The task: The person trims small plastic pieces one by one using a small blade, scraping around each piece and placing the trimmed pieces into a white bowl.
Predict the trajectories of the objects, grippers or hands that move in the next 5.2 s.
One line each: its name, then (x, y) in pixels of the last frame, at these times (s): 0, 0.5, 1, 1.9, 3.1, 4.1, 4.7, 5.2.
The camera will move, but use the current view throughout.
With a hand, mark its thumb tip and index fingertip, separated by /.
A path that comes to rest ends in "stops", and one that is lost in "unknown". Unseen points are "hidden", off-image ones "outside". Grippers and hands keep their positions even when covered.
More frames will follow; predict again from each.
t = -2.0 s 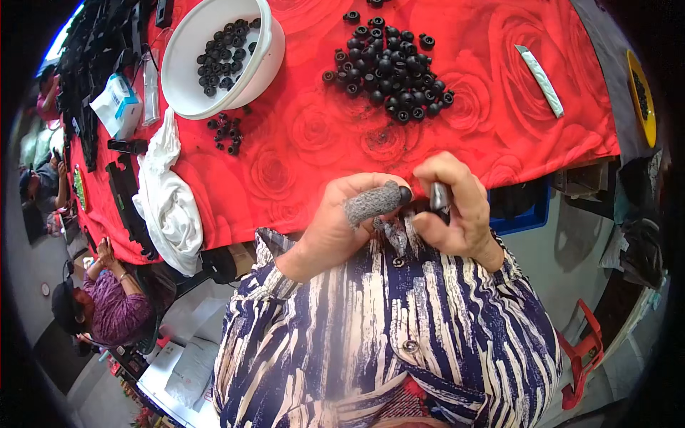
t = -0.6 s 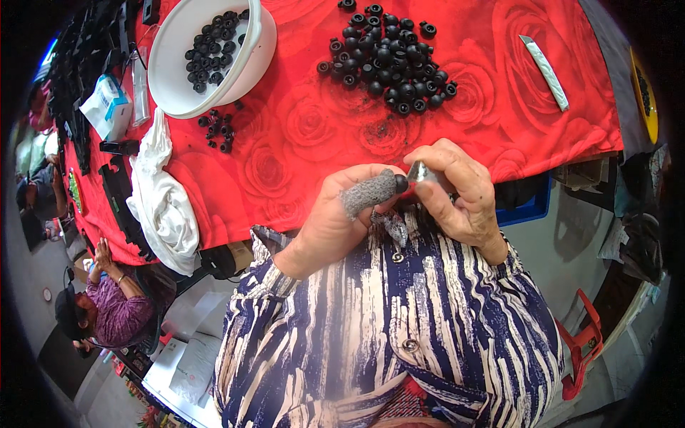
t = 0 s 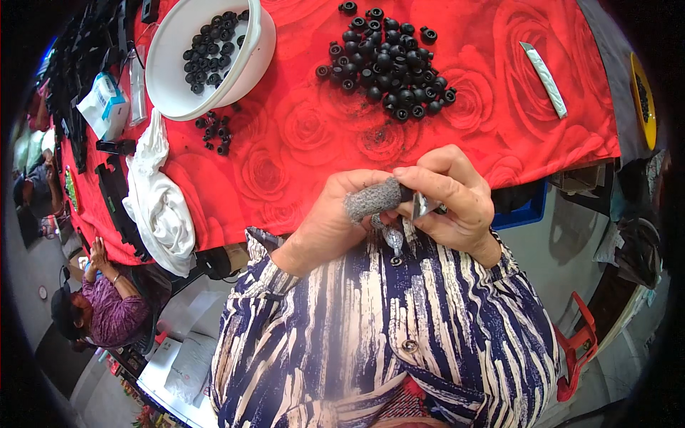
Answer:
small blade with wrapped handle: (422, 205) (430, 241) (441, 219) (420, 182) (431, 231) (433, 192) (433, 224) (435, 243)
round black plastic piece: (406, 192) (413, 200) (410, 190) (409, 193) (400, 190) (386, 185) (399, 215) (401, 204)
left hand: (387, 188)/(403, 185) (395, 201)/(415, 192) (394, 188)/(413, 182) (390, 189)/(408, 182) (376, 185)/(403, 190) (382, 201)/(381, 171) (378, 206)/(391, 201) (382, 206)/(406, 193)
right hand: (404, 213)/(400, 174) (417, 216)/(417, 193) (416, 218)/(424, 193) (423, 189)/(418, 164) (400, 204)/(405, 186) (399, 197)/(400, 179) (393, 233)/(397, 206) (395, 222)/(398, 198)

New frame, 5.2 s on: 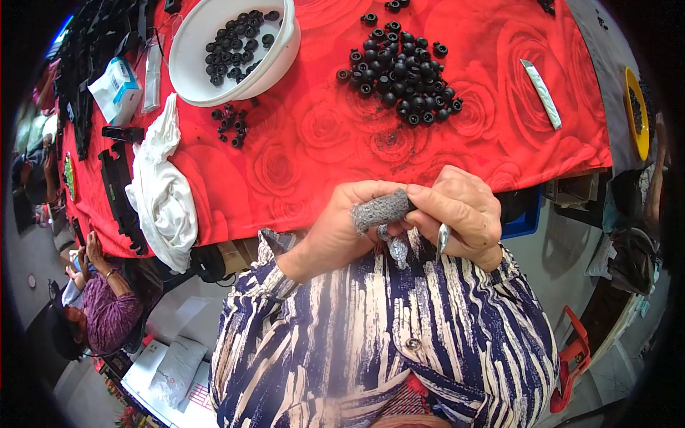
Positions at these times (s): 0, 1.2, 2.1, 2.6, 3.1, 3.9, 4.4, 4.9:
small blade with wrapped handle: (443, 238) (460, 171) (461, 173) (461, 174) (434, 205) (444, 205) (448, 209) (453, 239)
round black plastic piece: (344, 75) (344, 75) (364, 111) (377, 135) (403, 201) (412, 205) (412, 205) (418, 206)
left hand: (393, 203)/(414, 193) (189, 86)/(182, 65) (337, 91)/(335, 71) (358, 137)/(382, 128) (395, 198)/(403, 203) (398, 204)/(412, 209) (398, 205)/(414, 209) (400, 207)/(414, 196)
right hand: (405, 219)/(411, 192) (444, 150)/(450, 142) unknown

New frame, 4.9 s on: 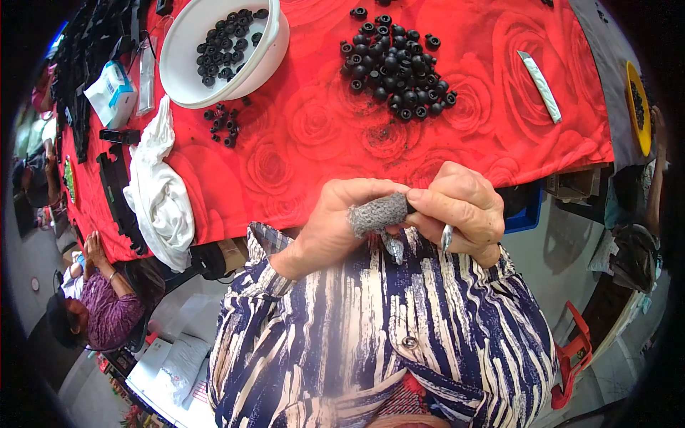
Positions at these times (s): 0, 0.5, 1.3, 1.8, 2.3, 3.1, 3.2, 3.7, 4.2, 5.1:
small blade with wrapped handle: (446, 236) (451, 203) (420, 189) (399, 213) (411, 173) (430, 183) (408, 194) (479, 164) (465, 152) (438, 195)
round black plastic piece: (410, 203) (407, 201) (406, 203) (384, 173) (396, 187) (392, 180) (395, 183) hidden hidden hidden
left hand: (392, 204)/(407, 192) (394, 208)/(409, 194) (395, 213)/(407, 194) (381, 188)/(389, 174) (386, 197)/(398, 177) (380, 186)/(393, 170) (384, 188)/(398, 184) (212, 88)/(210, 72) (356, 95)/(351, 80) (387, 166)/(397, 162)
right hand: (404, 217)/(413, 194) (422, 218)/(432, 183) (421, 198)/(416, 174) (406, 217)/(400, 196) (414, 180)/(411, 157) (411, 201)/(412, 157) (397, 202)/(396, 164) (452, 145)/(458, 135) (448, 135)/(455, 127) (406, 184)/(405, 163)

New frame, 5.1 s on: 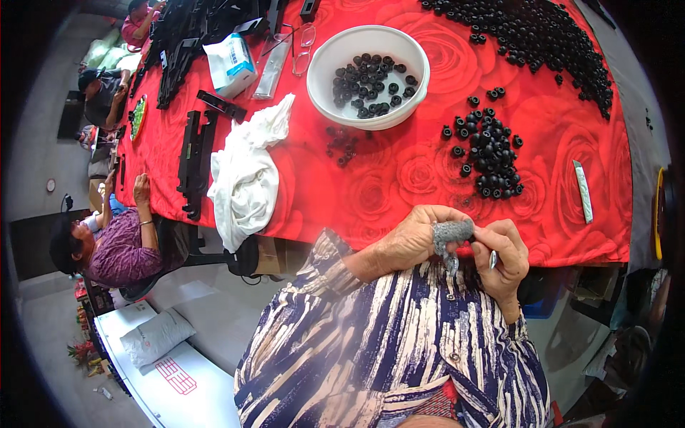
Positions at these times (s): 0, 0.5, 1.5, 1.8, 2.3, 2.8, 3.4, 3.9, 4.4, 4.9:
small blade with wrapped handle: (492, 259) (485, 274) (483, 294) (489, 257) (476, 244) (473, 245) (472, 240) (466, 245) (470, 258) (507, 224)
round black plastic piece: (473, 232) (465, 255) (465, 250) (464, 246) (465, 248) (463, 248) (462, 243) (461, 236) (465, 237) hidden
left hand: (464, 227)/(469, 227) (456, 252)/(462, 254) (457, 248)/(469, 242) (456, 246)/(467, 240) (455, 248)/(469, 241) (454, 247)/(467, 242) (453, 244)/(467, 240) (452, 235)/(465, 232) (455, 236)/(468, 238) (333, 111)/(334, 89)
right hand: (471, 245)/(477, 229) (452, 266)/(469, 240) (466, 264)/(479, 254) (482, 265)/(487, 236) (474, 251)/(482, 231) (469, 253)/(480, 230) (470, 248)/(480, 228) (468, 252)/(475, 233) (456, 253)/(471, 229) (502, 222)/(515, 205)

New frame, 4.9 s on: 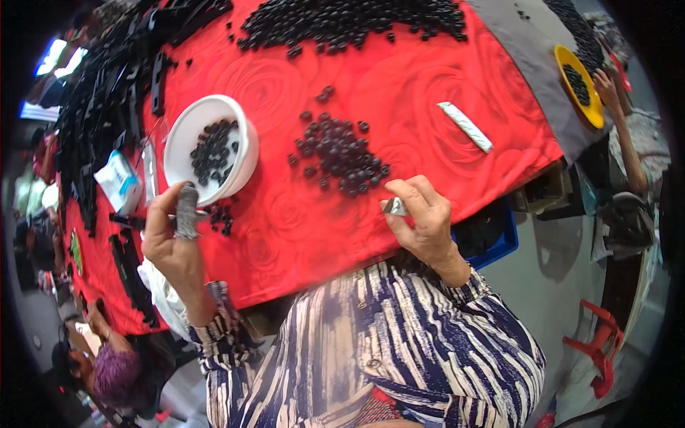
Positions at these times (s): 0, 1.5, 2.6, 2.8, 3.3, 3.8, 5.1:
small blade with wrapped handle: (395, 207) (409, 181) (376, 259) (372, 263) (366, 267) (389, 241) (366, 218)
round black plastic piece: (323, 184) (328, 181) (349, 251) (347, 252) (342, 250) (352, 229) (354, 227)
left hand: (187, 201)/(180, 183) (331, 192)/(328, 177) (346, 249)/(351, 255) (341, 244)/(350, 245) (333, 247)/(347, 242) (348, 229)/(360, 227) (347, 232)/(357, 219)
right hand: (391, 206)/(392, 186) (406, 186)/(403, 168) (347, 265)/(344, 239) (346, 261)/(344, 235) (347, 260)/(340, 236) (356, 237)/(357, 222) (372, 225)/(366, 210)

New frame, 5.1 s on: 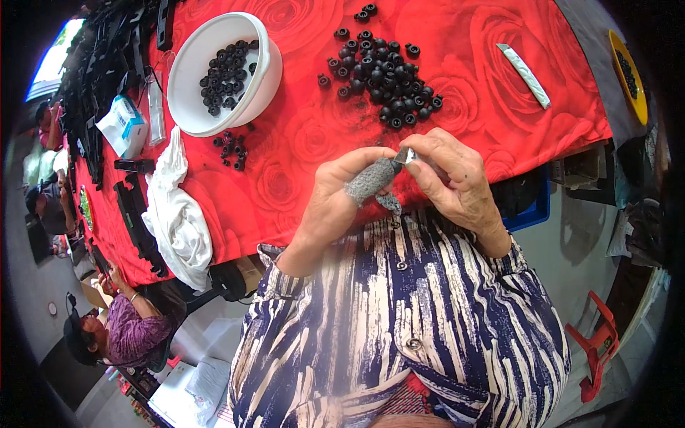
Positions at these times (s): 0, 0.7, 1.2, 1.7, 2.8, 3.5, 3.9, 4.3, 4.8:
small blade with wrapped handle: (407, 156) (410, 157) (402, 135) (403, 137) (414, 133) (410, 136) (414, 143) (424, 171) (441, 240)
round black plastic piece: (396, 165) (399, 167) (390, 149) (393, 150) hidden hidden hidden hidden hidden
round black plastic piece: (324, 81) (324, 81) (324, 81) (324, 81) (324, 81) (356, 122) (378, 152) (390, 178) (410, 220)
left hand: (384, 171)/(395, 156) (388, 167)/(400, 158) (376, 152)/(392, 145) (381, 151)/(394, 141) (218, 97)/(196, 87) (330, 88)/(328, 76) (365, 157)/(378, 139) (373, 179)/(381, 161) (393, 214)/(413, 206)
right hand: (414, 165)/(408, 146) (417, 167)/(410, 150) (411, 144)/(407, 129) (409, 149)/(406, 134) (418, 140)/(413, 129) (412, 144)/(408, 129) (416, 154)/(407, 132) (410, 187)/(402, 156) (407, 235)/(411, 207)

